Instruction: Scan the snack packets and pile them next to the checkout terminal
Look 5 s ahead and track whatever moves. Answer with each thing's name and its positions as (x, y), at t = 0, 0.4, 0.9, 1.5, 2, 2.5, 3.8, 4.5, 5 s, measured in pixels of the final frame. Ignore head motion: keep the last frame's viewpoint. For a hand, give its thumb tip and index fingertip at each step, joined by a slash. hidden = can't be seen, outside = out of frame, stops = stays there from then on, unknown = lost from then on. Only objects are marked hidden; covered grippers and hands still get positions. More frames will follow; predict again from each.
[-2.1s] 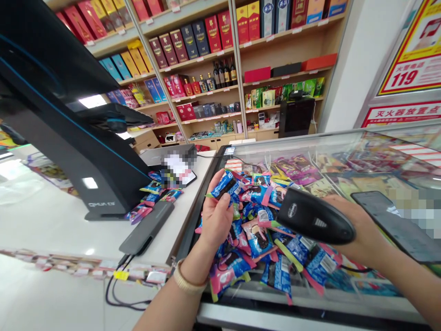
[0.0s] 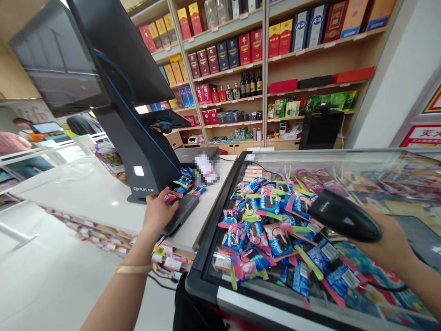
black handheld barcode scanner: (343, 217) (342, 216) (343, 229) (333, 231) (333, 228) (350, 206) (333, 194) (336, 200) (339, 200)
blue and pink snack packet: (169, 198) (226, 168) (259, 178) (268, 189) (270, 189) hidden hidden hidden hidden
blue and purple snack packet: (249, 264) (249, 264) (249, 264) (249, 264) (258, 296) (264, 264) stops
left hand: (175, 199)/(173, 192) (224, 170)/(222, 161) (249, 181)/(253, 168) (264, 198)/(272, 176) (266, 199)/(272, 176) (265, 199)/(260, 173) (200, 188)/(194, 178) (187, 185)/(185, 179) (181, 178)/(182, 176)
right hand: (345, 223)/(341, 216) (340, 223)/(340, 215) (336, 234)/(333, 229) (331, 237)/(326, 233) (333, 234)/(325, 229) (340, 217)/(347, 215) (326, 208)/(332, 203) (331, 211)/(337, 208) (333, 210)/(339, 207)

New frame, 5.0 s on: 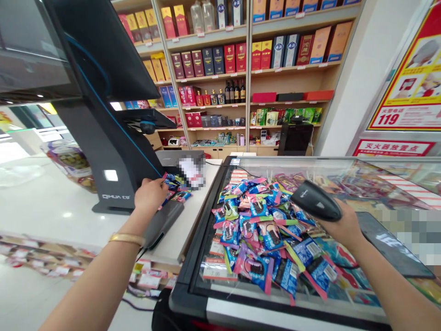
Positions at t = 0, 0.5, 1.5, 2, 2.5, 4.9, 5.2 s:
black handheld barcode scanner: (316, 201) (319, 202) (306, 211) (323, 200) (320, 203) (300, 220) (301, 220)
blue and green snack packet: (166, 184) (232, 177) (242, 187) (272, 200) (268, 214) (252, 247) (252, 247)
blue and pink snack packet: hidden (182, 196) (182, 196) (182, 196) (182, 196) (249, 190) (251, 191)
left hand: (164, 184)/(164, 182) (220, 180)/(227, 179) (245, 192)/(237, 186) (263, 216)/(269, 194) (271, 228)/(271, 198) (249, 199)/(243, 177) (252, 199)/(245, 177)
right hand: (312, 211)/(315, 208) (314, 211)/(316, 205) (305, 218)/(305, 219) (315, 209)/(322, 211) (312, 213)/(319, 210) (306, 225)/(296, 218) (305, 225)/(297, 218)

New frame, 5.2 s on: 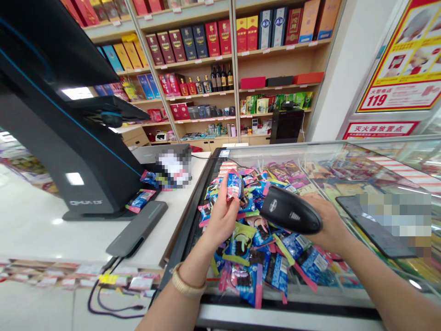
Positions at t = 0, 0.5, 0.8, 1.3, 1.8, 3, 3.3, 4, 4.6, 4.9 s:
black handheld barcode scanner: (289, 212) (325, 177) (317, 180) (316, 186) (313, 189) (294, 202) (293, 202) (311, 185) (312, 189) (312, 190)
blue and pink snack packet: (234, 186) (265, 179) hidden hidden hidden hidden hidden hidden hidden hidden
blue and pink snack packet: (141, 200) (141, 200) (141, 200) (140, 198) (144, 196) (237, 185) (238, 186) (257, 201) (260, 207) (260, 207)
left hand: (237, 194)/(229, 170) (255, 197)/(269, 175) (265, 209)/(282, 187) (147, 198)/(140, 188) (146, 201)/(138, 197) (236, 192)/(233, 180) (236, 192)/(232, 179) (258, 207)/(258, 188) (211, 184)/(209, 171) (163, 184)/(161, 174)
right hand: (294, 218)/(286, 211) (314, 190)/(323, 194) (311, 193)/(317, 195) (308, 199)/(326, 204) (308, 200)/(319, 206) (296, 212)/(293, 205) (296, 212)/(291, 206) (305, 196)/(310, 199) (309, 201)/(316, 203) (309, 202)/(318, 202)

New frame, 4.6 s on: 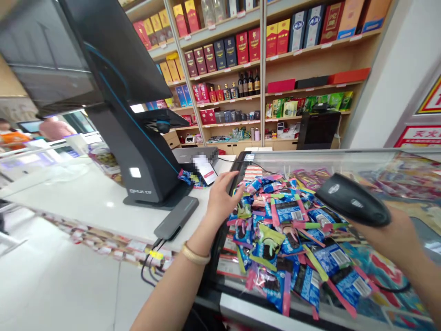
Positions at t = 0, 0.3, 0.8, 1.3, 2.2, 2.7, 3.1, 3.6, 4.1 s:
black handheld barcode scanner: (351, 200) (352, 201) (350, 206) (348, 208) (337, 214) (368, 187) (361, 189) (357, 197) (355, 202)
blue and green snack packet: (194, 178) (193, 178) (194, 181) (212, 178) (276, 187) (304, 182) hidden hidden hidden
left hand: (240, 185)/(239, 173) (195, 181)/(194, 172) (190, 186)/(195, 179) (212, 172)/(212, 177) (272, 182)/(273, 190) (304, 185)/(298, 183) (290, 188)/(294, 181) (204, 187)/(197, 182) (208, 189)/(199, 183)
right hand: (347, 213)/(356, 216) (347, 214)/(359, 215) (345, 218)/(359, 219) (343, 217)/(344, 208) (340, 222)/(332, 216) (360, 202)/(370, 208) (355, 204)/(362, 206) (348, 208)/(362, 213) (354, 213)/(358, 214)

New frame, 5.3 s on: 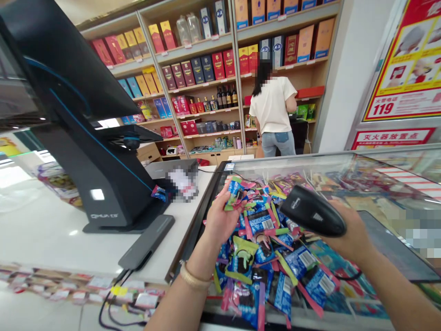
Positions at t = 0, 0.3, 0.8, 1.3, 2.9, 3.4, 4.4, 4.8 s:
black handheld barcode scanner: (312, 211) (304, 218) (297, 227) (290, 232) hidden (315, 209) (304, 234) (303, 233)
blue and pink snack packet: (234, 192) (239, 201) (239, 201) (241, 202) hidden hidden hidden hidden
blue and pink snack packet: (159, 193) (159, 193) (159, 193) (159, 193) (165, 196) (167, 192) (232, 198) (233, 200)
left hand: (229, 191)/(239, 181) (245, 209)/(229, 182) (245, 209)/(231, 186) (246, 209)/(234, 186) (161, 197)/(168, 198) (167, 195)/(167, 193) (225, 192)/(240, 188) (228, 191)/(242, 189)
right hand: (309, 220)/(308, 212) (308, 226)/(300, 217) (302, 232)/(292, 225) (297, 237)/(287, 233) unknown

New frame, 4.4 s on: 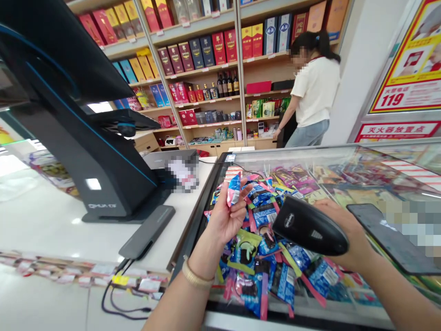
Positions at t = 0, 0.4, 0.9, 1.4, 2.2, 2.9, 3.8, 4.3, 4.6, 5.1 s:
black handheld barcode scanner: (309, 227) (309, 225) (333, 187) (305, 188) (316, 185) (325, 183) (313, 219) (296, 237) (295, 238) (311, 224)
blue and green snack packet: (245, 252) (245, 252) (245, 252) (245, 252) (245, 252) (254, 244) (221, 209) (223, 218) (224, 218) (218, 208)
left hand: (227, 183)/(243, 179) (230, 182)/(245, 180) (245, 194)/(234, 175) unknown
right hand: (308, 230)/(299, 224) (307, 230)/(298, 221) (320, 199)/(330, 200) (302, 201)/(308, 193) (312, 198)/(317, 191) (319, 197)/(327, 196) (310, 225)/(307, 217) (298, 244)/(287, 229) (299, 244)/(287, 233) (307, 232)/(301, 224)

